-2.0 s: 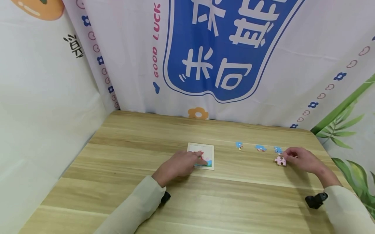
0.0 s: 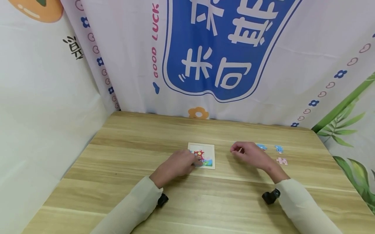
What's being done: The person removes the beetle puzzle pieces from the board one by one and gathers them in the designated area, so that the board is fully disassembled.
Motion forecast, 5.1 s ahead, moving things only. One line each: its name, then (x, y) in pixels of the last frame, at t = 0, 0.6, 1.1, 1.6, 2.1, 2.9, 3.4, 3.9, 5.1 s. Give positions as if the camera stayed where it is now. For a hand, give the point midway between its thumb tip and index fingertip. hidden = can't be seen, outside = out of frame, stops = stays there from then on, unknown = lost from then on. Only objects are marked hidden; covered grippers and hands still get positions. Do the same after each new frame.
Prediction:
red and yellow spotted puzzle piece: (200, 155) (200, 155) (200, 155) (201, 155) (201, 155) (202, 154) (219, 155) (240, 156) (263, 159)
right hand: (226, 153) (202, 157) (201, 157) (201, 157) (200, 153) (202, 152) (217, 152) (238, 152) (260, 157)

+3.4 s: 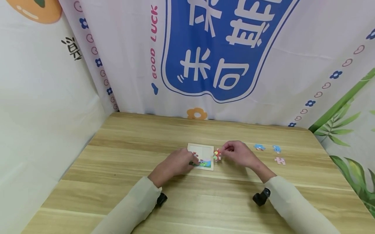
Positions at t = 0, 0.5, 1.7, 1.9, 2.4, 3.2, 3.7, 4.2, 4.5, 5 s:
red and yellow spotted puzzle piece: (217, 155) (238, 156) (261, 158) stops
right hand: (216, 152) (237, 152) (258, 157) (259, 156) (259, 156) (227, 151) (200, 154) (192, 154) stops

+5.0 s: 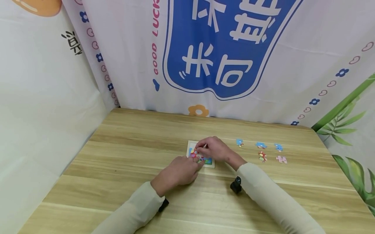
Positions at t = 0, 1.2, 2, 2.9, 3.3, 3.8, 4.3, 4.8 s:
blue and red puzzle piece: (194, 152) (200, 150) (233, 152) (241, 154) stops
right hand: (191, 150) (198, 147) (231, 149) (239, 151) (239, 150) (236, 150) (217, 157) (208, 161)

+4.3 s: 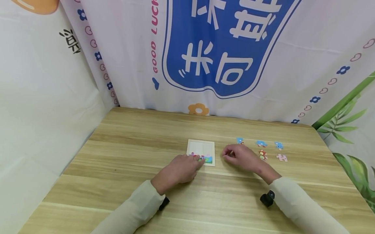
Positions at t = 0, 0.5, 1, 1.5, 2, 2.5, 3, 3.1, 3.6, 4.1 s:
blue and green corner puzzle piece: (209, 159) (209, 159) (209, 160) (208, 159) (208, 160) (208, 159) (211, 158) (214, 158) (240, 162) (265, 164)
right hand: (218, 156) (208, 160) (206, 159) (206, 160) (206, 160) (206, 158) (210, 155) (213, 155) (237, 159) (263, 161)

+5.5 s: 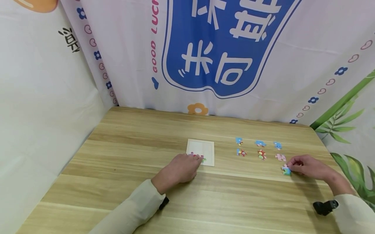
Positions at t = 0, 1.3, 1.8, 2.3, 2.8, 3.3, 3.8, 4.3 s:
right hand: (283, 167) (255, 160) (222, 160) (204, 158) (197, 161) stops

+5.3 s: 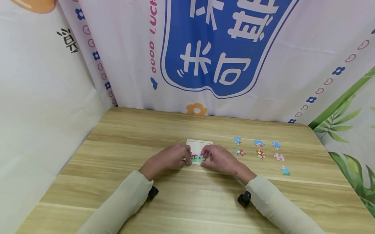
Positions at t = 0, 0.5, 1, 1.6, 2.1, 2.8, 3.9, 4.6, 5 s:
green and purple puzzle piece: (198, 159) (198, 159) (199, 158) (218, 156) (244, 161) (259, 166) (263, 169) (265, 168) (266, 167)
right hand: (196, 160) (197, 156) (198, 154) (217, 153) (242, 157) (257, 162) (260, 164) (235, 161) (215, 163)

